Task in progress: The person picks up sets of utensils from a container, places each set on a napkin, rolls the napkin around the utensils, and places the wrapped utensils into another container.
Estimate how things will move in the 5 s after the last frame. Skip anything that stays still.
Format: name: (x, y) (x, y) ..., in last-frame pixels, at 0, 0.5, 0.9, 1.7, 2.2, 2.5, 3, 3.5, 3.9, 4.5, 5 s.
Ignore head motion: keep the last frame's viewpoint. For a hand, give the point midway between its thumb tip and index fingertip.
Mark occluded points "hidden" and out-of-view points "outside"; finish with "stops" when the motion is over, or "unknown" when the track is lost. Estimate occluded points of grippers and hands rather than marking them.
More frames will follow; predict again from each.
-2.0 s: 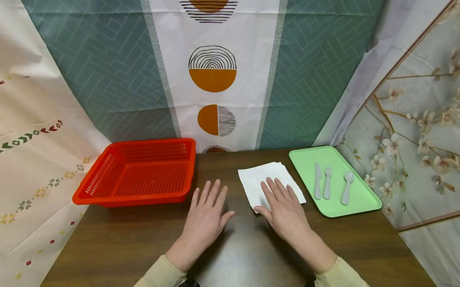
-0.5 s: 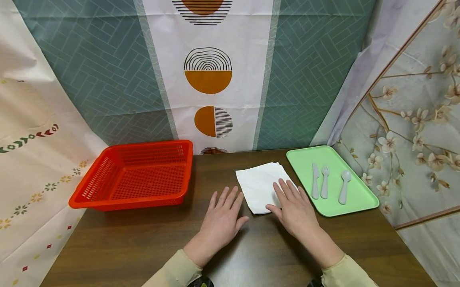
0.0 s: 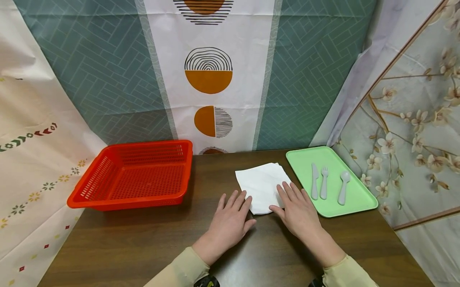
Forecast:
white paper napkin: (266, 187) (266, 187) (266, 187) (266, 188) (267, 189) (266, 189) (264, 189) (262, 191) (258, 192) (252, 196) (245, 200)
left hand: (251, 210) (256, 211) (259, 212) (256, 215) (253, 214) (252, 215) (250, 216) (247, 218) (245, 220) (243, 228) (240, 234)
right hand: (273, 198) (276, 199) (278, 200) (278, 206) (277, 207) (277, 207) (275, 208) (273, 209) (271, 210) (266, 211) (262, 214)

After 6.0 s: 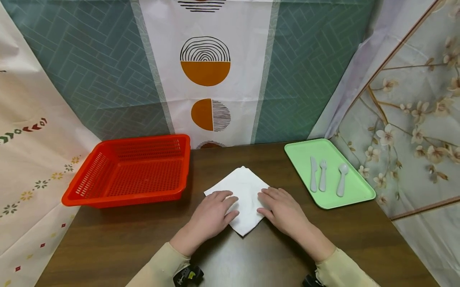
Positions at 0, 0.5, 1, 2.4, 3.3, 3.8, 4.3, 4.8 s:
left hand: (235, 208) (229, 208) (228, 207) (232, 218) (230, 213) stops
right hand: (257, 204) (248, 210) (247, 213) (251, 208) (247, 215) (247, 212) (252, 207) (254, 205)

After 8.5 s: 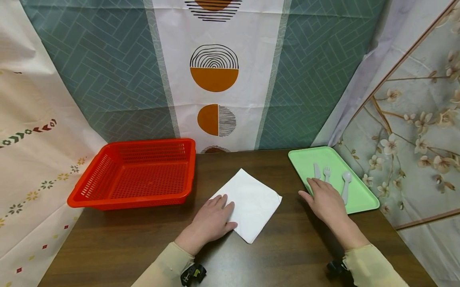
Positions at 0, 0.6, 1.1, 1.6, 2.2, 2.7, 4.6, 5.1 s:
gray plastic knife: (317, 177) (317, 177) (317, 179) (316, 178) (312, 177) (309, 175) (269, 181) (257, 184)
right hand: (303, 186) (311, 184) (313, 185) (316, 187) (315, 185) (316, 184) (271, 192) (259, 195)

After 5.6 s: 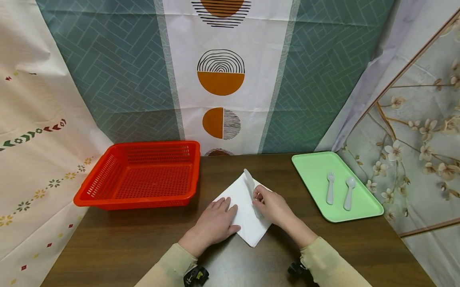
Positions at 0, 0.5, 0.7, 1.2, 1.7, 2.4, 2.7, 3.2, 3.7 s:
right hand: (253, 202) (246, 204) (245, 203) (244, 203) (245, 208) (245, 212) stops

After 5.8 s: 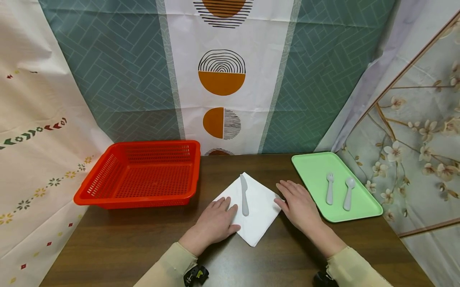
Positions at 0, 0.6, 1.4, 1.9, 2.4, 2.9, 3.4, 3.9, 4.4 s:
right hand: (275, 194) (290, 189) (300, 186) (307, 185) (314, 186) (318, 187) (322, 188) (325, 190) (325, 191)

